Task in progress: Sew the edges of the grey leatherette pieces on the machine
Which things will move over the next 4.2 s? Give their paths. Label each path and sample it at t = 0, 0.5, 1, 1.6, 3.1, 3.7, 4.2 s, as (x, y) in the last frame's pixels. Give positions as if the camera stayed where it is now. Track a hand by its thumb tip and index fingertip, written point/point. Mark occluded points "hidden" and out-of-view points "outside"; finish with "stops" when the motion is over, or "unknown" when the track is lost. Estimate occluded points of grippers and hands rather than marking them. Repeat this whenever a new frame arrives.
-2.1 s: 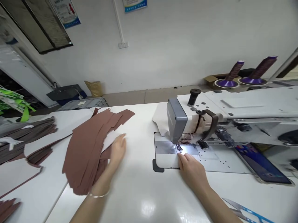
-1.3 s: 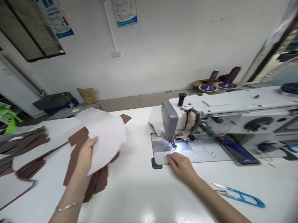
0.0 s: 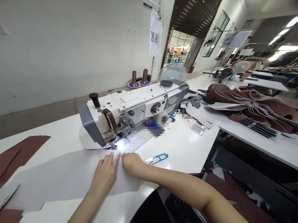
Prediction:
curved grey and brown leatherette piece: (70, 180) (71, 187) (72, 188) (70, 191) (70, 186) (70, 183) (68, 173)
left hand: (109, 165)/(119, 155) (109, 159)/(115, 151) (110, 160)/(119, 150) (108, 161)/(116, 153) (109, 159)/(113, 151) stops
right hand: (124, 165)/(123, 159) (124, 156)/(121, 156) (122, 155)/(122, 156) (120, 155)/(118, 157) (120, 154)/(118, 157) stops

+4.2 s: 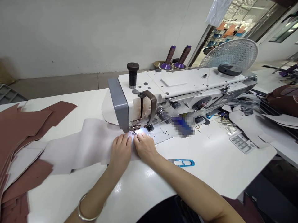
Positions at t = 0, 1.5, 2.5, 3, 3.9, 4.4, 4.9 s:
curved grey and brown leatherette piece: (89, 146) (89, 122) (87, 118) (87, 117) (82, 130) stops
right hand: (138, 141)/(136, 142) (137, 145)/(136, 146) (138, 142)/(135, 142) (139, 142)/(135, 142) (136, 139)/(134, 136) (136, 136)/(135, 138) (138, 142)/(135, 140)

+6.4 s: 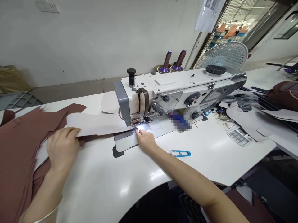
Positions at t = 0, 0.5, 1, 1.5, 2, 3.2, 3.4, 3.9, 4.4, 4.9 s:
curved grey and brown leatherette piece: (98, 124) (115, 173) (139, 181) (135, 177) (134, 173) (133, 173) (133, 172) (134, 171) (134, 166) (132, 160)
left hand: (73, 135)/(79, 130) outside/(136, 208) (131, 148)/(137, 143) (130, 138)/(137, 133) (131, 136)/(136, 132) (130, 136)/(136, 131) (130, 135)/(135, 131) (132, 136)/(134, 133) (132, 136)/(134, 131) (130, 135)/(133, 130)

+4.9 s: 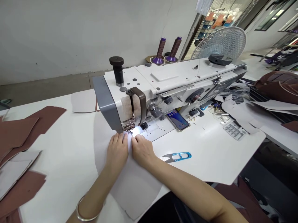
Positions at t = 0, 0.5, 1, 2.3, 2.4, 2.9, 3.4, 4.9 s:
curved grey and brown leatherette piece: (128, 172) (124, 161) (110, 146) (105, 139) (104, 137) (103, 132) (102, 128) (101, 118)

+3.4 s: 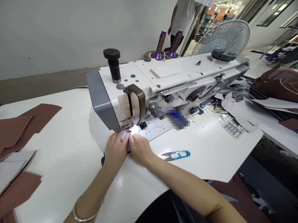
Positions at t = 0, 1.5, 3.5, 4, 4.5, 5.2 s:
curved grey and brown leatherette piece: (99, 127) (98, 117) (101, 106) stops
long grey and brown leatherette piece: hidden outside outside hidden hidden (113, 175)
left hand: (124, 140)/(129, 134) (119, 139)/(124, 132) (76, 135)/(76, 128) unknown
right hand: (133, 142)/(131, 143) (133, 140)/(130, 140) (125, 155)/(128, 157) (125, 153)/(128, 156) (119, 155)/(124, 161) (128, 151)/(127, 152)

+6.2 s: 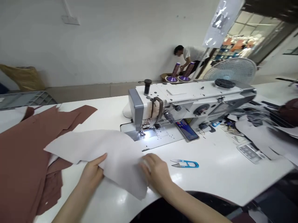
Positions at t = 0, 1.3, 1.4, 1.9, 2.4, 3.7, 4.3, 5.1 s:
long grey and brown leatherette piece: (105, 152) (112, 164) (109, 160) (99, 161) (107, 153) (102, 158) (99, 154) (104, 151)
left hand: (109, 154)/(107, 147) (126, 156)/(131, 150) (133, 154)/(135, 148) (138, 142)/(143, 140) (137, 142)/(146, 138) (138, 143)/(145, 138) (141, 140)/(145, 135) (142, 140)/(144, 135)

